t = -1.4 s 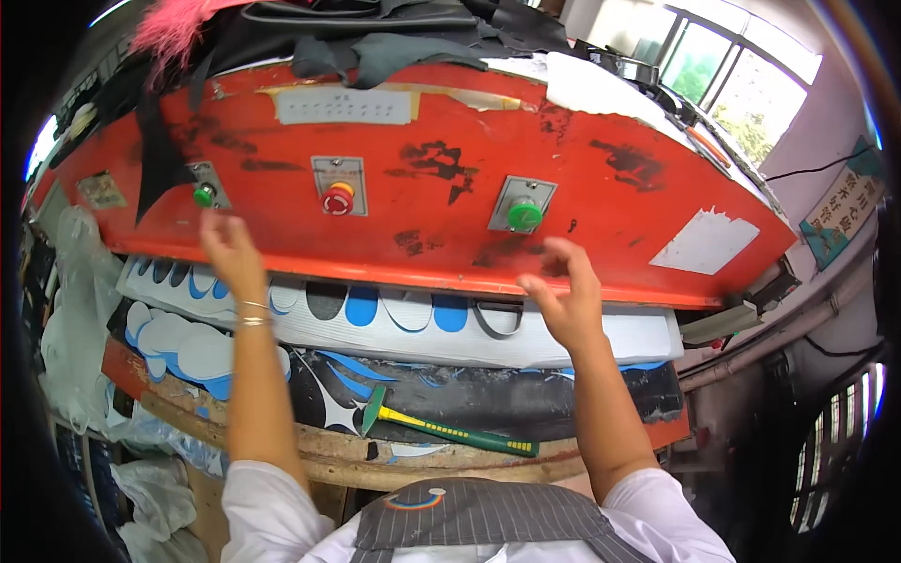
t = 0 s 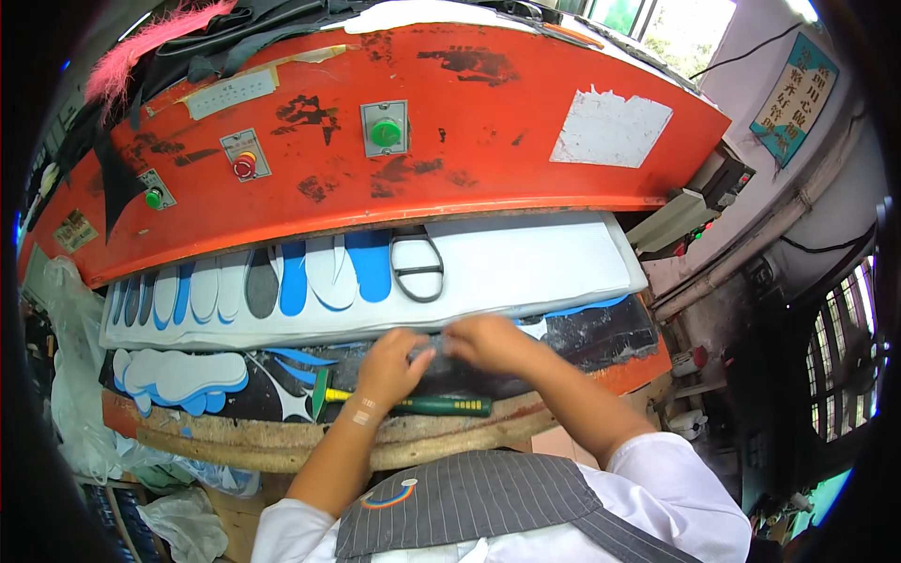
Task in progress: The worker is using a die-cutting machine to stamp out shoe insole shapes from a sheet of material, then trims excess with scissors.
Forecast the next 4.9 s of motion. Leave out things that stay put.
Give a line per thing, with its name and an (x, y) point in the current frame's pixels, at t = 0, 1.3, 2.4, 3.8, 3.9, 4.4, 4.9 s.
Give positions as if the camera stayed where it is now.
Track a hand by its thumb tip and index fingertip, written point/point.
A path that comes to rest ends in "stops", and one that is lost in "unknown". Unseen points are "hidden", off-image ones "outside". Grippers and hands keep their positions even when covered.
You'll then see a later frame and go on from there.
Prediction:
metal insole-shaped cutting die: (417, 265) (472, 239) (473, 267) (473, 267) (473, 267) (480, 288) (537, 238)
left hand: (431, 356)/(424, 343) (437, 229)/(437, 210) (248, 227)/(242, 213) (502, 392)/(488, 387) (515, 359)/(506, 350) (528, 329)/(517, 308) (522, 311)/(508, 293)
right hand: (449, 348)/(449, 333) (486, 213)/(488, 213) (453, 246)/(466, 188) (533, 390)/(527, 373) (520, 332)/(505, 311) (480, 284)/(468, 287) (541, 237)/(554, 227)

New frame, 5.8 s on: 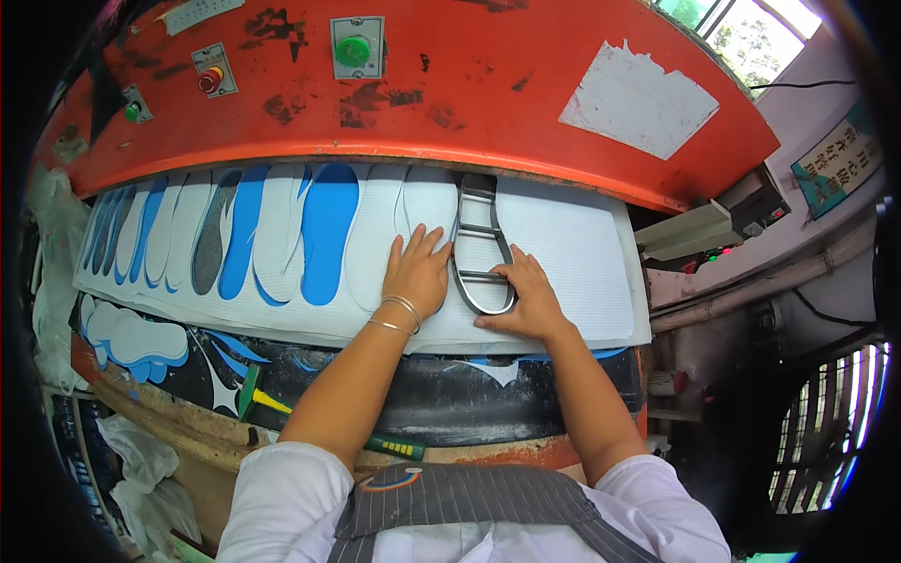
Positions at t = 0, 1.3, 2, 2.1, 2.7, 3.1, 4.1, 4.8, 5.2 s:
metal insole-shaped cutting die: (481, 242) hidden (501, 251) (501, 251) (501, 251) (494, 244) (540, 161) (528, 243) (528, 243)
white layered insole material sheet: (355, 256) (355, 256) (366, 253) (368, 241) (351, 235) stops
left hand: (440, 266)/(447, 243) (406, 457)/(398, 453) (458, 340)/(472, 317) (446, 309)/(458, 290) (484, 326)/(477, 308) (503, 312)/(496, 310) (501, 301)/(478, 269) (485, 218)/(488, 197) (490, 217)/(493, 194)
right hand: (481, 323)/(495, 271) (466, 469)/(469, 442) (557, 353)/(549, 313) (557, 340)/(543, 297) (564, 331)/(558, 323) (497, 259)/(450, 225) (573, 155)/(568, 161) (538, 278)/(552, 231) (522, 309)/(539, 264)

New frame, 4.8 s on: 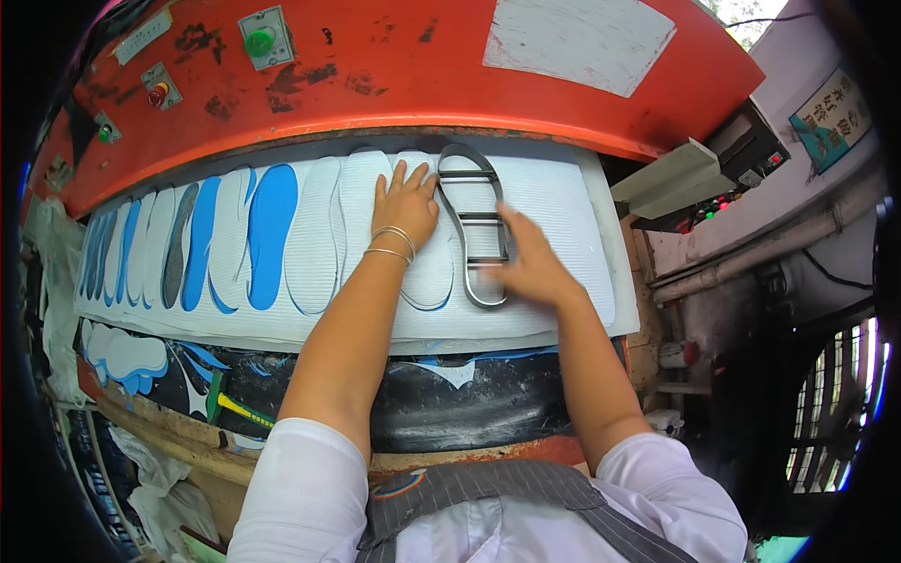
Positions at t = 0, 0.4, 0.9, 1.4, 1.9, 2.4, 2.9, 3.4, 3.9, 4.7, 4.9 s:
metal insole-shaped cutting die: (474, 225) (477, 224) (464, 215) (464, 215) (464, 215) (464, 215) (491, 227) (465, 214) (464, 227) (548, 196) (531, 214)
left hand: (426, 201)/(431, 176) (431, 199)/(436, 173) (166, 187)/(167, 177) (102, 199)/(100, 182) (377, 377)/(368, 378) (449, 409)/(433, 399) (502, 319)/(494, 316) (480, 306)/(469, 300) (482, 289)/(478, 285) (496, 238)/(487, 214) (490, 220)/(496, 193)
right hand: (480, 268)/(499, 211) (467, 303)/(486, 250) (373, 250)/(403, 171) (230, 184)/(252, 154) (416, 408)/(413, 373) (469, 376)/(465, 346) (510, 322)/(514, 315) (488, 304)/(493, 295) (480, 211)/(433, 187) (556, 177)/(562, 169) (543, 194)/(548, 185)

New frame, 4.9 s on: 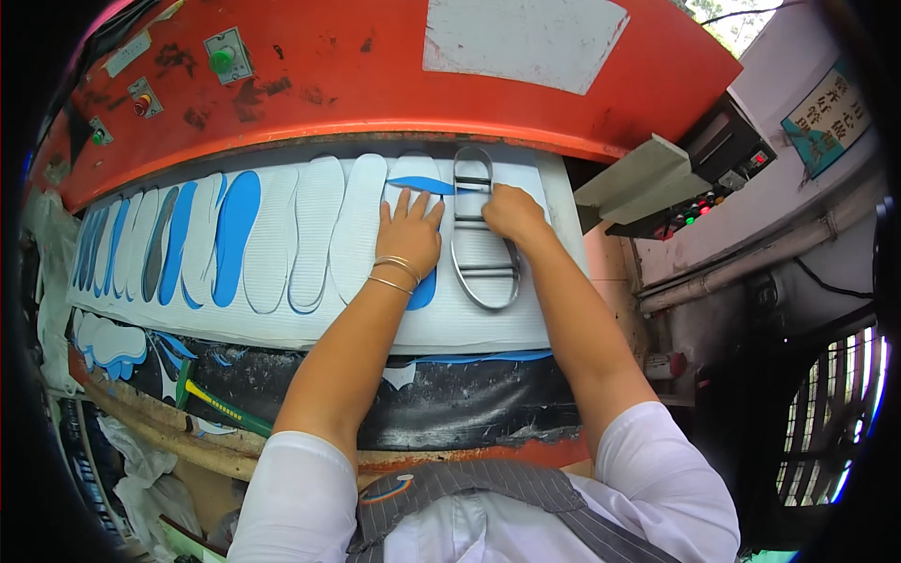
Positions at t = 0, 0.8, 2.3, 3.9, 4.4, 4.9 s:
metal insole-shaped cutting die: (483, 228) (462, 239) (482, 201) (504, 193) (556, 185) (532, 194)
stack of white and blue cut insoles: hidden hidden hidden (493, 223) (482, 192) (484, 213)
left hand: (432, 235)/(439, 208) (412, 267)/(426, 245) (353, 404)/(350, 398) (498, 248)/(480, 225) (508, 218)/(496, 202) (478, 185)/(484, 165)
right hand: (488, 207)/(496, 198) (457, 317)/(470, 258) (384, 426)/(377, 398) (463, 206)/(443, 188) (566, 164)/(565, 154) (527, 252)/(540, 198)

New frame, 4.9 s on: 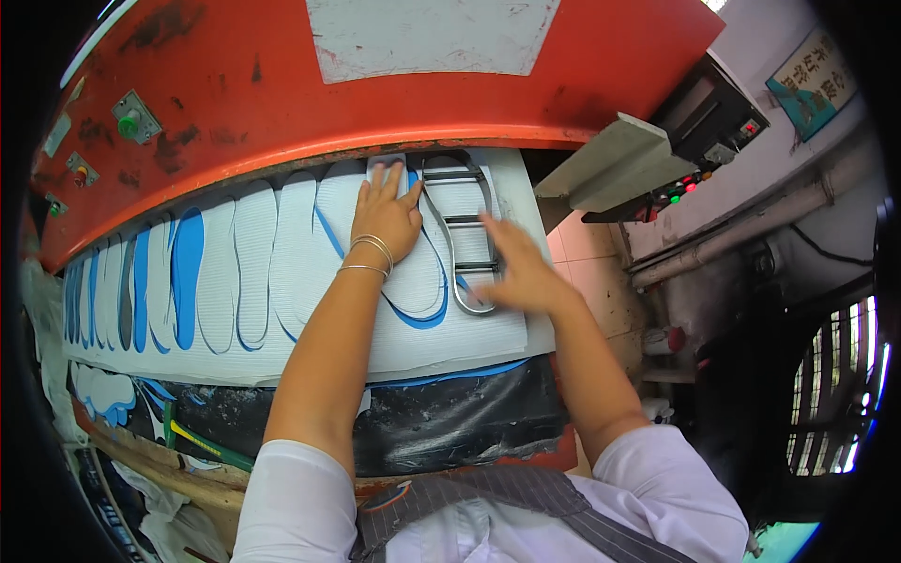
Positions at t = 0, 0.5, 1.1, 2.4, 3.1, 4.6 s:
metal insole-shaped cutting die: (462, 229) (466, 244) (348, 263) (348, 263) (513, 209) (448, 265)
green and yellow hammer: (214, 452) (214, 452) (214, 452) (214, 452) (214, 452) (204, 469)
left hand: (412, 209)/(418, 181) (419, 205)/(424, 184) (96, 240)/(94, 232) (283, 396)/(276, 393) (476, 322)/(475, 309) outside
right hand: (471, 291)/(482, 220) (469, 323)/(481, 263) (218, 308)/(214, 249) (313, 417)/(306, 397) (497, 325)/(497, 312) (250, 501)/(248, 485)

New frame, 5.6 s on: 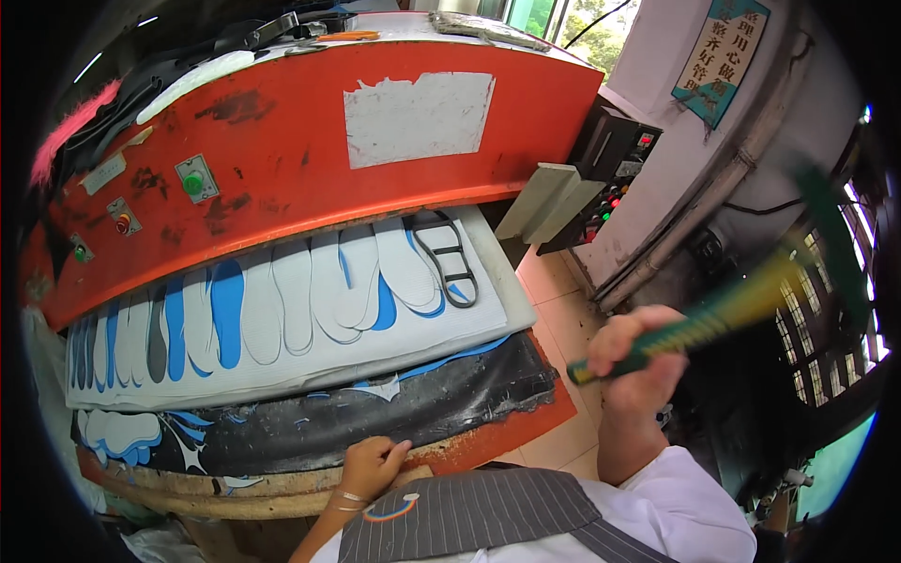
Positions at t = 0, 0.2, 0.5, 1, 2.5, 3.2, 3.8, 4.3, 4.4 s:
metal insole-shaped cutting die: (443, 258) (443, 258) (443, 258) (443, 258) (399, 384) (394, 424) stops
green and yellow hammer: (711, 318) (522, 354) (668, 310) (533, 353) (439, 438) stops
white cut insole: (446, 262) (446, 262) (446, 262) (446, 262) (402, 423) (233, 482) (445, 303) (359, 248) (361, 245)
blue cut insole: hidden hidden hidden hidden (472, 256) (462, 255) (516, 298) (423, 244) (416, 239)
left hand: (402, 446)/(391, 459) (432, 460)/(421, 465) (430, 465)/(420, 467) (410, 464)/(405, 462) (420, 388)/(404, 362) (219, 476)/(208, 458) (463, 294)/(447, 287) (403, 268)/(413, 269) (420, 258)/(434, 256)
right hand: (654, 364)/(622, 326) (542, 373)/(537, 380) (618, 343)/(587, 334) (531, 375)/(522, 391) (443, 445)/(420, 419) (444, 233)/(459, 222) (489, 253)/(472, 263) (439, 227)/(421, 258) (448, 224)/(416, 255)

